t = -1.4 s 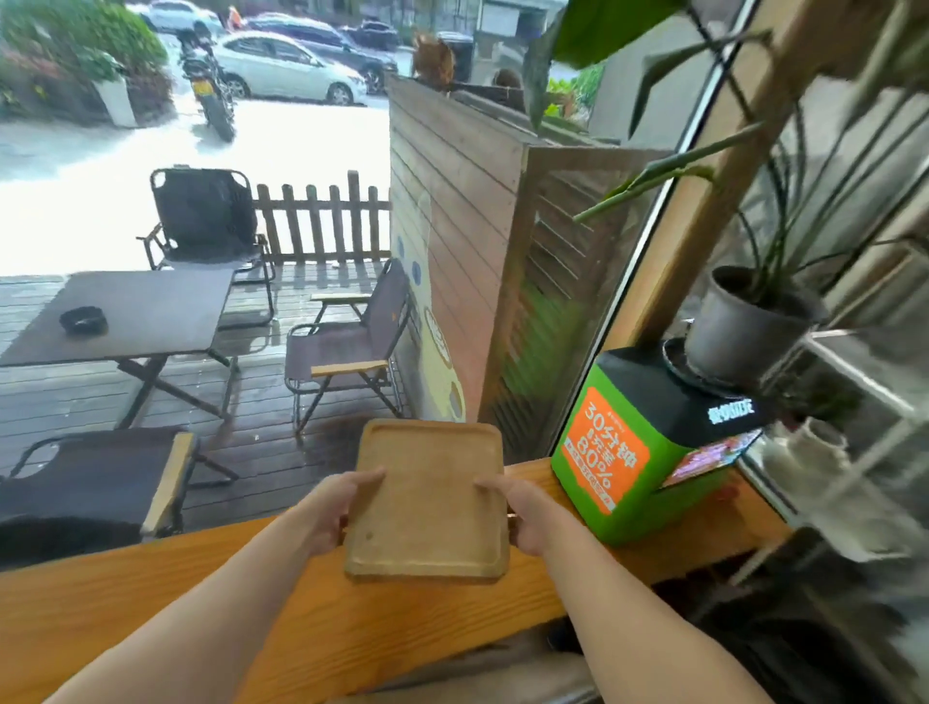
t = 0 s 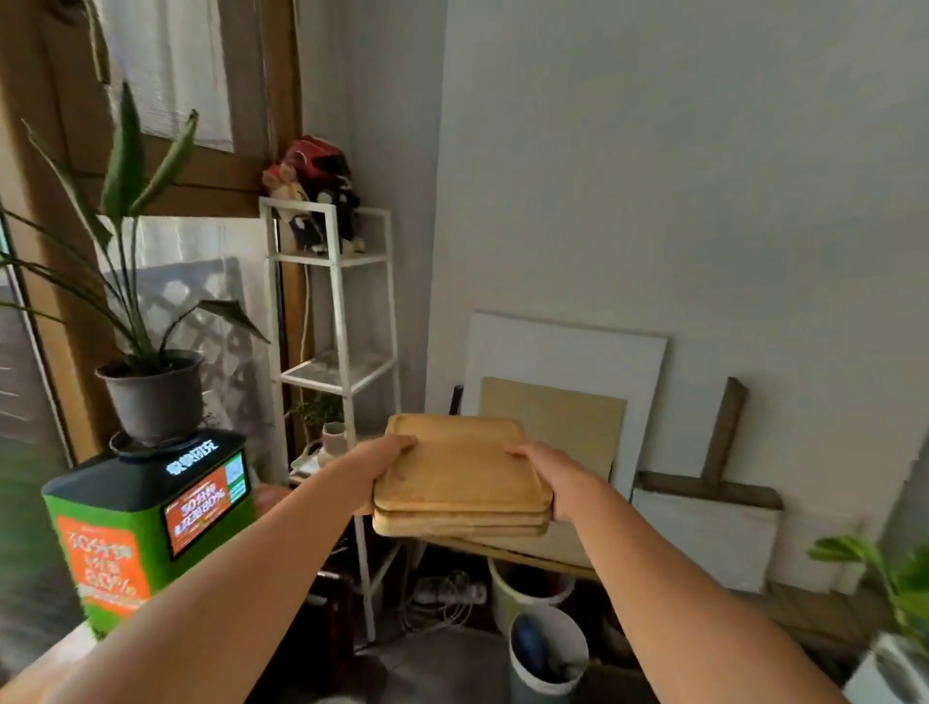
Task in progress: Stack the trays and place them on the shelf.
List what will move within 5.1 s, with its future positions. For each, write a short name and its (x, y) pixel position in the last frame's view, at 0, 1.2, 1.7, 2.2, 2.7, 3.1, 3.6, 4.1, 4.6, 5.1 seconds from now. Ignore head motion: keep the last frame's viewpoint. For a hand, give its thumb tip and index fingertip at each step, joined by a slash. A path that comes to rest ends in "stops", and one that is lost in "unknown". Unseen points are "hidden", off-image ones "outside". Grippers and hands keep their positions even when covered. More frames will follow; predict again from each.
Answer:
stack of wooden trays: (462, 473) (429, 386) (390, 359) (364, 374) (347, 372) (340, 377) (340, 377) (342, 373) (338, 364) (338, 364)
left hand: (424, 442)/(408, 465) (408, 359)/(402, 370) (376, 339)/(370, 351) (348, 356)/(343, 371) (333, 357)/(332, 367) (324, 362)/(318, 375) (327, 362)/(318, 373) (333, 362)/(323, 372) (372, 351)/(362, 353) (372, 461)/(354, 467)
right hand: (500, 446)/(507, 461) (450, 364)/(455, 376) (410, 336)/(415, 344) (377, 347)/(379, 355) (360, 346)/(360, 354) (352, 352)/(351, 357) (353, 352)/(352, 356) (359, 348)/(359, 351) (390, 341)/(393, 347) (396, 443)/(399, 443)

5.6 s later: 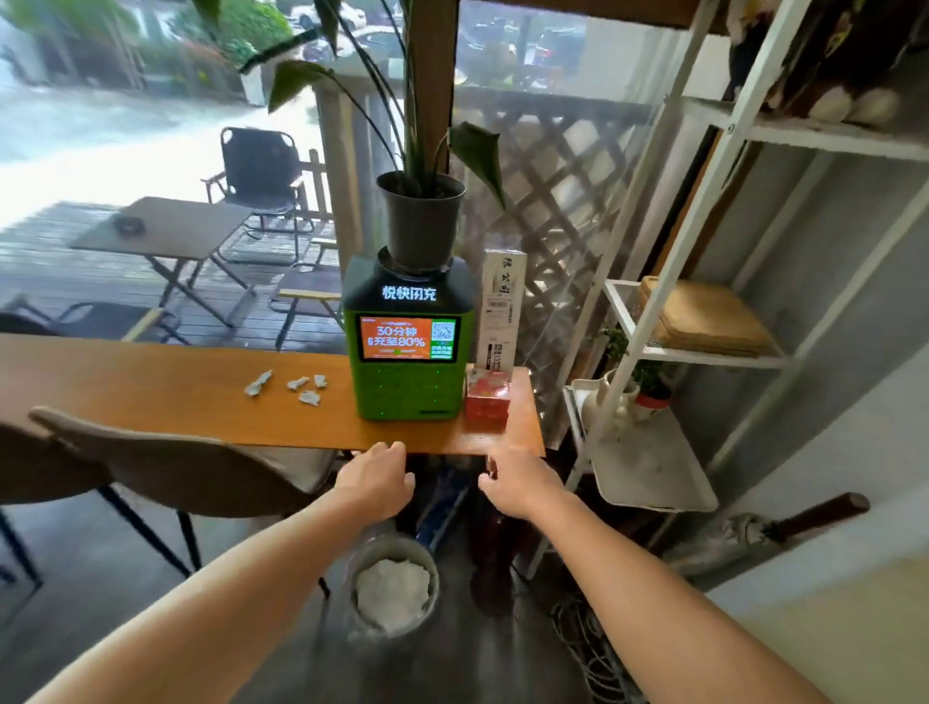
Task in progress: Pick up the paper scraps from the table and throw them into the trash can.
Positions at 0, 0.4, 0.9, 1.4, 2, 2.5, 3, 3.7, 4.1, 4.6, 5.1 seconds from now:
left hand: (414, 470)/(399, 465) (280, 529)/(267, 526) (166, 465)/(156, 464) (233, 386)/(229, 386) (238, 377)/(246, 377) (265, 383)/(273, 370) (250, 380)/(255, 385) (276, 371)/(272, 373) (299, 379)/(303, 368) (300, 376)/(304, 375) (284, 389)/(281, 394)
right hand: (481, 473)/(491, 477) (371, 520)/(385, 512) (240, 487)/(257, 481) (282, 402)/(297, 401) (293, 387)/(304, 390) (300, 387)/(312, 389) (305, 392)/(303, 390) (298, 376)/(304, 380) (310, 372)/(316, 366) (314, 382)/(321, 378) (317, 397)/(321, 401)

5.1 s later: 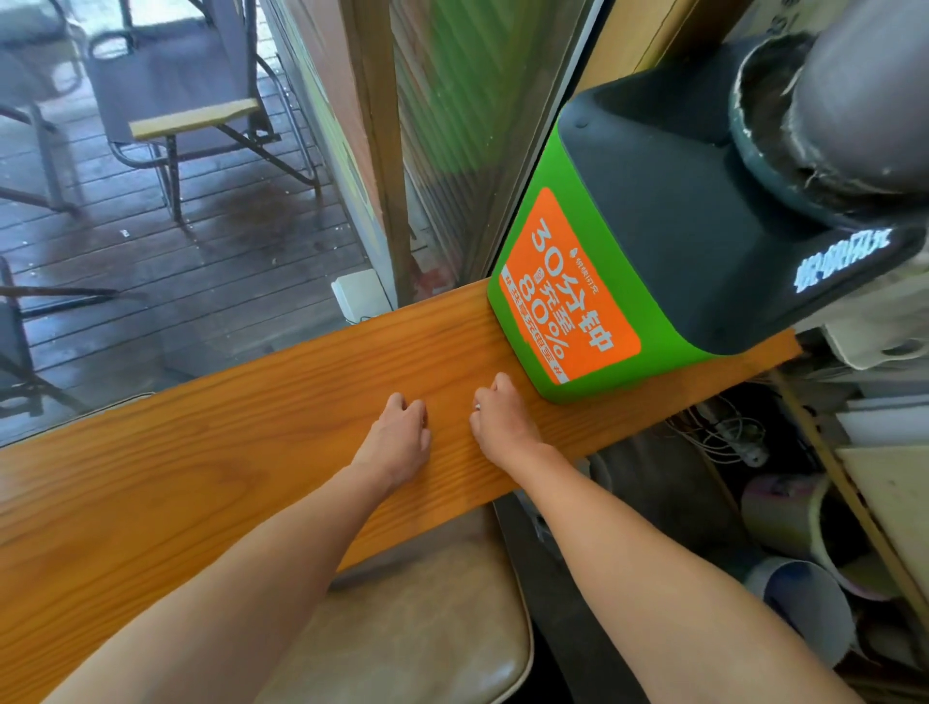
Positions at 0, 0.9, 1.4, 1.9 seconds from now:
left hand: (424, 423)/(420, 428) (593, 505)/(611, 473) (666, 504)/(676, 483) (587, 482)/(598, 467)
right hand: (479, 408)/(481, 407) (636, 514)/(640, 499) (698, 524)/(700, 512) (612, 495)/(612, 484)

